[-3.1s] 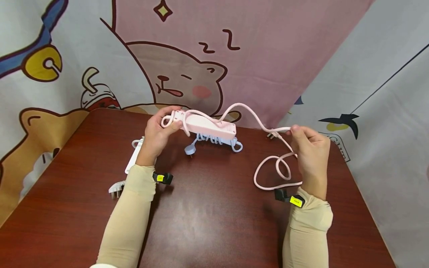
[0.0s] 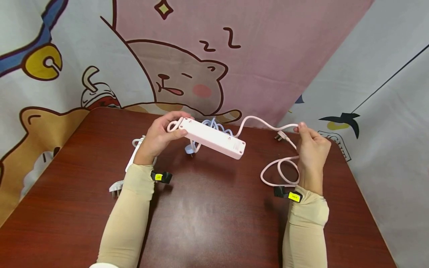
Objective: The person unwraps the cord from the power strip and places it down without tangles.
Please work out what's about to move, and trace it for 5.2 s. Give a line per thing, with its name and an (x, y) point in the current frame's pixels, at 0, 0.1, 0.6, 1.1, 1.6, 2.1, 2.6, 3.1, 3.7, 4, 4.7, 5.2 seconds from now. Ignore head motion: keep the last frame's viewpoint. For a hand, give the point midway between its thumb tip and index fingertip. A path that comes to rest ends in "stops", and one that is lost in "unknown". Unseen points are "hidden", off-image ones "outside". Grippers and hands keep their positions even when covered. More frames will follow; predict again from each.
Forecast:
pink power strip with cord: (212, 138) (212, 138) (215, 148) (214, 142) (213, 154) (207, 159) (205, 154) (203, 148) (200, 141) (200, 138) (200, 134) (203, 127)
left hand: (193, 124) (194, 125) (197, 137) (195, 132) (198, 142) (193, 146) (192, 140) (189, 132) (186, 130) (186, 130) (184, 122) (184, 126)
right hand: (303, 126) (304, 126) (317, 123) (308, 128) (317, 126) (344, 130) (352, 130) (363, 132) (369, 133) (369, 132) (379, 145) (373, 147)

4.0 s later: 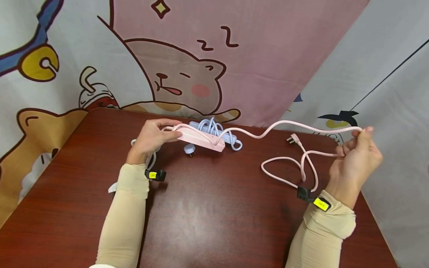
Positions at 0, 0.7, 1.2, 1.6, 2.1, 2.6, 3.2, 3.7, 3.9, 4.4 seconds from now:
pink power strip with cord: (199, 138) (199, 134) (202, 126) (200, 124) (204, 151) (209, 162) (221, 172) (219, 164) stops
left hand: (185, 130) (183, 122) (183, 126) (180, 130) (182, 157) (190, 163) (198, 173) (197, 170) (194, 159) (190, 115)
right hand: (368, 130) (378, 143) (372, 145) (348, 142) (316, 148) (288, 170) (288, 156) (286, 153) (285, 152) (272, 143)

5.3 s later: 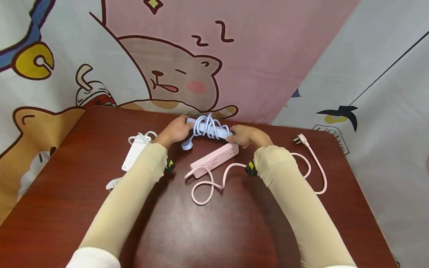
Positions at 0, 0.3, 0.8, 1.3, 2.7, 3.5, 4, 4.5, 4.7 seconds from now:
light blue power strip with cord: (209, 128) (209, 128) (207, 120) (209, 112) (220, 132) (217, 127) (211, 120) (207, 114) (203, 110)
left hand: (195, 119) (195, 120) (195, 114) (194, 106) (200, 116) (198, 114) (193, 110) (187, 107) (183, 104)
right hand: (233, 134) (233, 135) (233, 127) (240, 116) (246, 125) (251, 125) (251, 120) (246, 129) (242, 133)

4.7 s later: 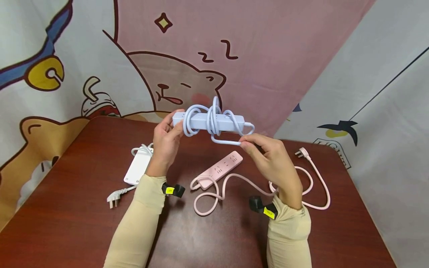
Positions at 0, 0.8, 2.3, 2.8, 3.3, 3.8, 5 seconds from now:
light blue power strip with cord: (208, 121) (201, 117) (205, 129) (206, 129) (203, 126) (196, 119) (190, 112)
left hand: (189, 116) (180, 113) (187, 118) (188, 118) (185, 117) (177, 113) (170, 110)
right hand: (246, 145) (256, 146) (275, 133) (274, 131) (275, 133) (277, 138) (270, 157)

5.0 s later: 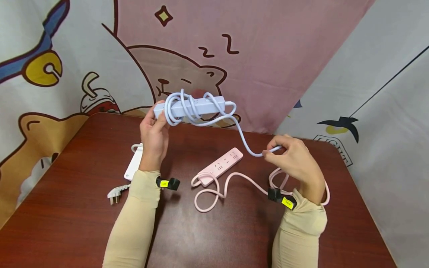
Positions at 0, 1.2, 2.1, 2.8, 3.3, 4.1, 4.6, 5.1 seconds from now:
light blue power strip with cord: (190, 108) (197, 113) (203, 122) (201, 121) (194, 114) (197, 113) (201, 117) (203, 120)
left hand: (170, 106) (177, 109) (183, 111) (182, 111) (175, 109) (177, 107) (181, 110) (183, 110)
right hand: (272, 154) (269, 145) (282, 132) (299, 121) (296, 146) (277, 167) (277, 131) (256, 126)

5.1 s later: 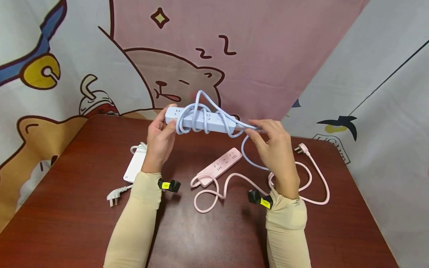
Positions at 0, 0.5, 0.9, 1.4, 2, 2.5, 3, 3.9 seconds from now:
light blue power strip with cord: (200, 121) (203, 123) (206, 125) (202, 122) (195, 115) (190, 111) (189, 110) (190, 116)
left hand: (181, 111) (183, 113) (186, 115) (183, 113) (175, 109) (170, 107) stops
right hand: (253, 126) (252, 129) (257, 126) (258, 129) (261, 141) (258, 153) (253, 156) (255, 145)

